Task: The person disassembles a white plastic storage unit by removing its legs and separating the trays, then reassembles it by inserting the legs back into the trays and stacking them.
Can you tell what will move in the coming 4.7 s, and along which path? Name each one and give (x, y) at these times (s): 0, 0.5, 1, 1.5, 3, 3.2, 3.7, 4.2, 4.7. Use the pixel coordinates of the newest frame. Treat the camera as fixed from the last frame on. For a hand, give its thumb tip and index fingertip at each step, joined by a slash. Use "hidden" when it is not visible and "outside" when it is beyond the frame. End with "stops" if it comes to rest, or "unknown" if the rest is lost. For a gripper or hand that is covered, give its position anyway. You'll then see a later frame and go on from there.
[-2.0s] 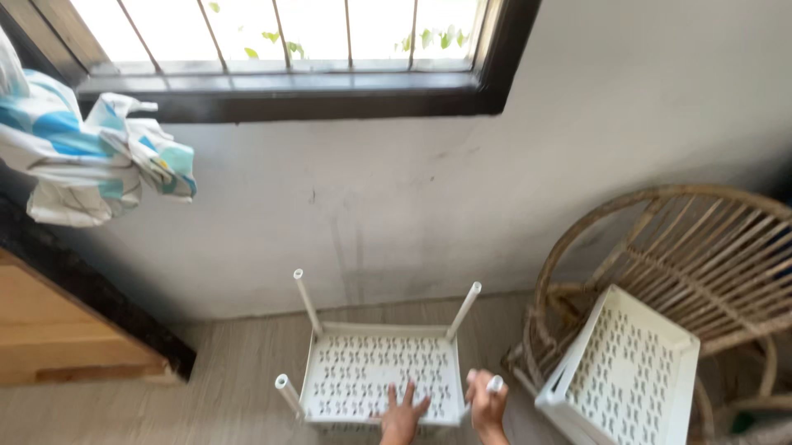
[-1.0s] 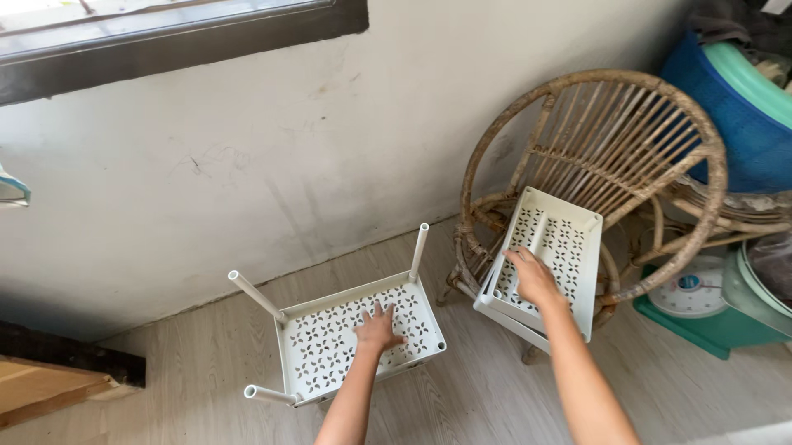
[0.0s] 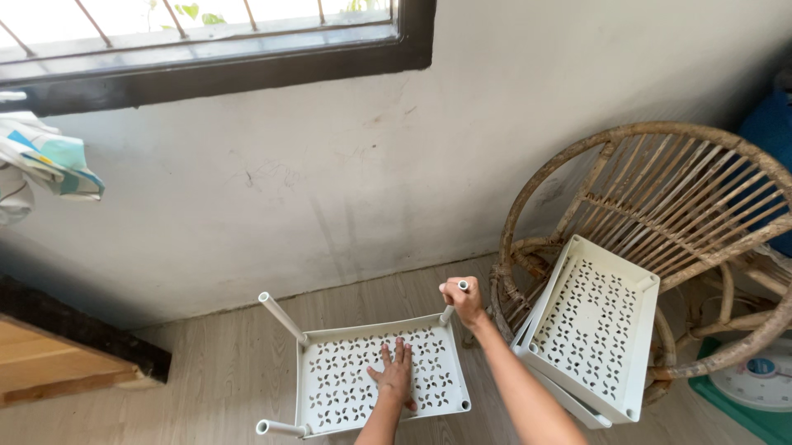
white plastic pole: (454, 304) (466, 319) (469, 321) (469, 313) (501, 311) (547, 284) (566, 326) (557, 318) (557, 318)
white plastic pole: (283, 429) (283, 429) (283, 429) (283, 429) (283, 429) (283, 429) (283, 429) outside (314, 440)
left hand: (413, 414)/(407, 345) (409, 423)/(412, 352) (411, 422)/(415, 352) (413, 420)/(414, 351) (406, 413)/(414, 346) (407, 411)/(412, 359) (333, 444)/(333, 427) (348, 417)/(330, 390) (357, 409)/(344, 382)
right hand: (447, 287)/(454, 302) (453, 298)/(462, 306) (464, 301)/(472, 318) (461, 294)/(469, 300) (478, 299)/(492, 308) (535, 305)/(542, 289) (541, 351)/(550, 315) (292, 423)/(313, 428) (329, 430)/(341, 436)

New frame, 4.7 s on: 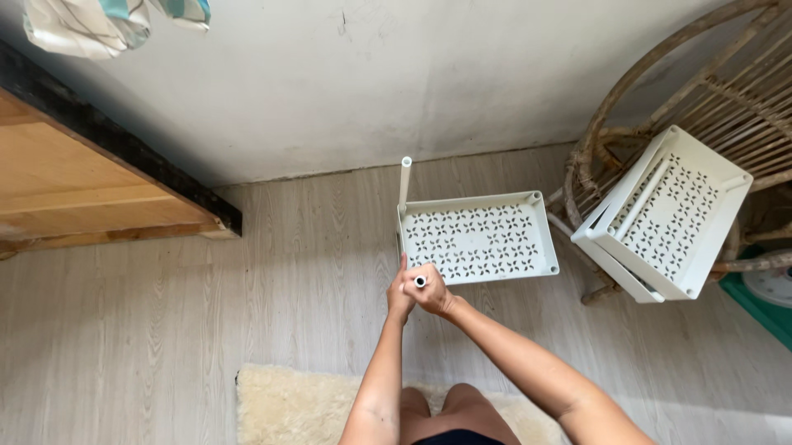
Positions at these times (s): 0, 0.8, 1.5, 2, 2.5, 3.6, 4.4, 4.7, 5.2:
white plastic pole: (417, 283) (420, 274) (434, 281) (533, 197) (707, 214) (733, 246) stops
white plastic pole: (403, 185) (403, 185) (403, 185) (403, 185) (403, 185) (389, 233) (387, 243) (388, 241) (386, 234)
left hand: (417, 276)/(404, 252) (425, 272)/(415, 257) (426, 263)/(403, 238) (427, 279)/(416, 243) (489, 278)/(503, 248) (412, 273)/(390, 254) (399, 293)/(383, 253) stops
right hand: (407, 285)/(417, 291) (398, 259)/(412, 273) (399, 269)/(416, 283) (494, 212)/(495, 193) (612, 250)/(631, 229) (367, 225)/(378, 217) (371, 221)/(385, 232) (365, 213)/(380, 234) (369, 220)/(385, 226)

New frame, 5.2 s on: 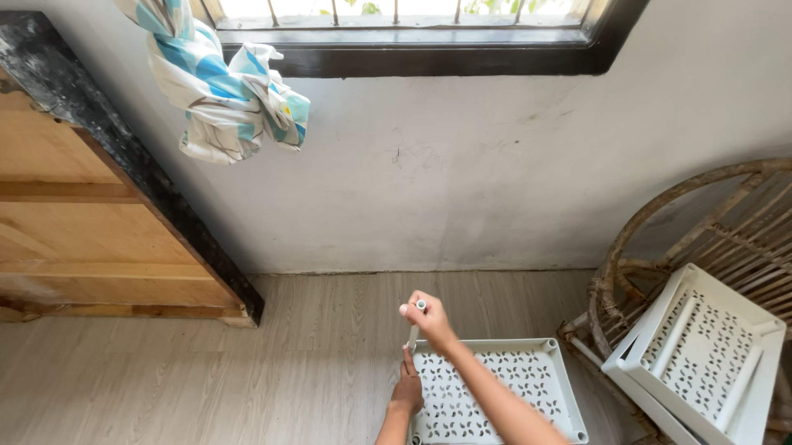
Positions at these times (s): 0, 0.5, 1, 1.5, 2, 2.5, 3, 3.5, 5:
white plastic pole: (416, 326) (418, 328) (417, 329) (411, 322) (411, 305) (404, 322) (587, 302) (630, 296) (566, 385)
left hand: (414, 395)/(402, 346) (415, 396)/(402, 346) (417, 389)/(402, 344) (412, 390)/(402, 342) (411, 386)/(400, 339) (412, 374)/(400, 331) (421, 370)/(421, 335) (524, 436)/(525, 411) (524, 385)/(509, 354)
right hand: (402, 310)/(415, 319) (408, 327)/(427, 327) (400, 307)/(411, 323) (398, 313)/(414, 317) (401, 282)/(405, 288) (408, 307)/(411, 303) (587, 329)/(592, 315) (645, 384)/(653, 367) (540, 391)/(540, 373)

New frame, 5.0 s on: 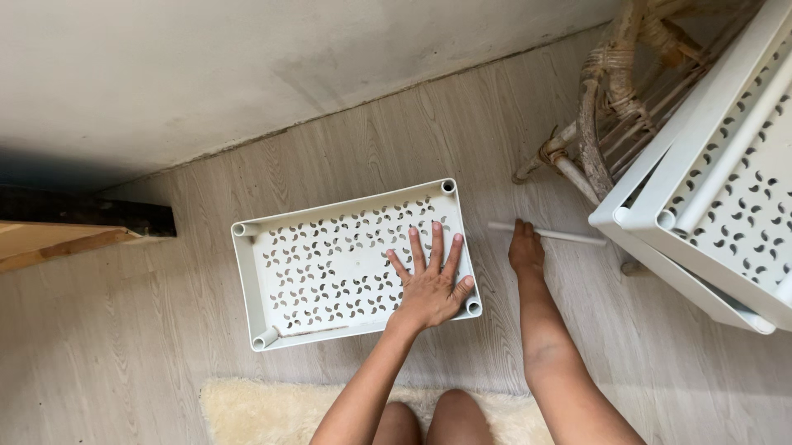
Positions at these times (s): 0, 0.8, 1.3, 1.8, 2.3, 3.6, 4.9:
white plastic pole: (547, 234) (591, 344) outside outside stops
white perforated plastic tray: (355, 265) (355, 265) (346, 261) (299, 309) (281, 333) (280, 267) (302, 256)
white plastic tray with four legs: hidden hidden hidden (422, 319) (400, 350) (418, 310) (437, 279)
left hand: (474, 279)/(457, 236) (459, 257)/(445, 241) (457, 258)/(443, 252) (389, 302)/(379, 294) (391, 282)/(373, 267) (392, 272)/(359, 275) (387, 286)/(367, 300)
right hand: (518, 242)/(518, 221) (542, 330)/(533, 323) (682, 257)/(675, 217) (397, 260)/(410, 227) (376, 273)/(377, 266) (393, 238)/(401, 239) (378, 302)/(388, 295)

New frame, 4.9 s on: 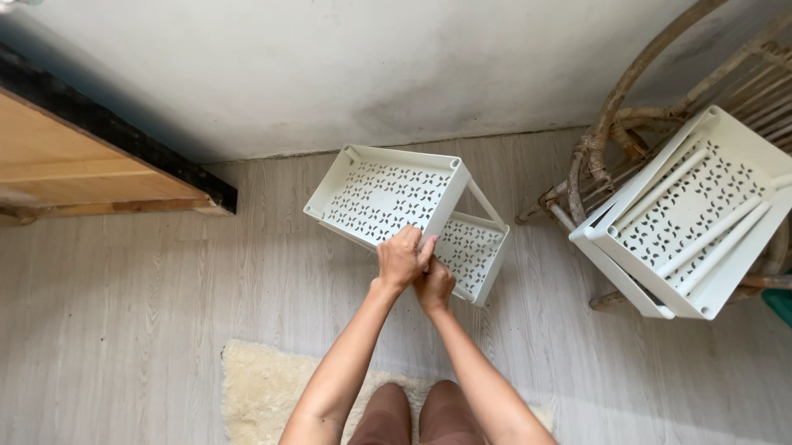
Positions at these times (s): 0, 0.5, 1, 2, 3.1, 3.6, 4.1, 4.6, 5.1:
white perforated plastic tray: (385, 199) (377, 205) (373, 205) (390, 189) (359, 190) (400, 196) (400, 210) (423, 199) (423, 193)
white plastic tray with four legs: (460, 256) (439, 268) (442, 267) (418, 295) (420, 260) (417, 269) (409, 272) (388, 252) (383, 266)
left hand: (433, 236)/(417, 244) (433, 248)/(418, 253) (422, 274)/(408, 280) (442, 260)/(428, 255) (418, 237)/(408, 236) (409, 282)/(423, 252) (364, 287)/(402, 273) (434, 260)/(451, 245) (437, 262)/(440, 254)
right hand: (413, 266)/(421, 262) (430, 294)/(435, 297) (460, 227)/(469, 205) (426, 282)/(428, 277) (450, 263)/(459, 272) (457, 299)/(445, 264) (476, 189)/(488, 170) (471, 266)/(476, 251) (437, 257)/(438, 258)

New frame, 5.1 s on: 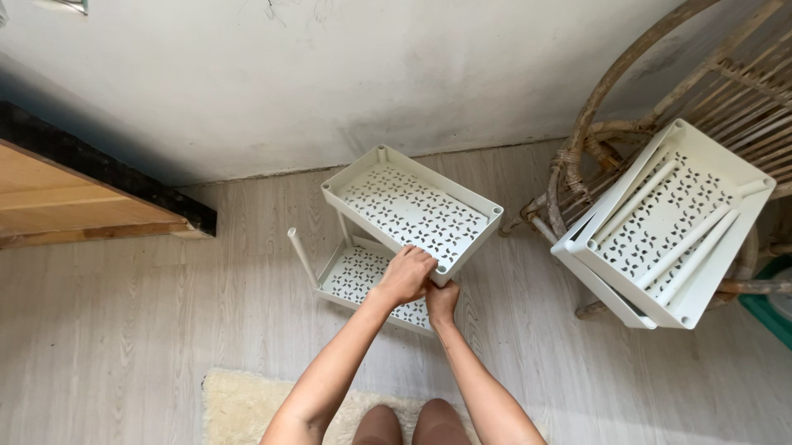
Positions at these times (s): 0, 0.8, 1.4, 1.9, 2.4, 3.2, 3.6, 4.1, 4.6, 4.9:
white perforated plastic tray: (412, 210) (430, 177) (430, 200) (551, 233) (688, 224) (671, 221) stops
white plastic tray with four legs: (377, 284) (389, 308) (459, 271) (551, 266) (551, 266) (451, 231) (424, 315) (389, 343) (395, 342) (394, 310)
left hand: (428, 278)/(431, 270) (439, 225)/(409, 233) (446, 256)/(416, 263) (532, 326)/(503, 311) (559, 252)/(595, 232) (452, 276)/(453, 269) (395, 221)/(398, 200) (430, 264)/(417, 248) (423, 289)/(402, 307) (423, 289)/(410, 305)
right hand: (427, 272)/(427, 274) (462, 255)/(465, 268) (452, 280)/(459, 276) (670, 311)/(627, 278) (693, 308)/(708, 285) (599, 318)/(599, 307) (482, 247)/(493, 234) (466, 224)/(463, 251) (456, 232)/(468, 256) (451, 242)/(451, 253)

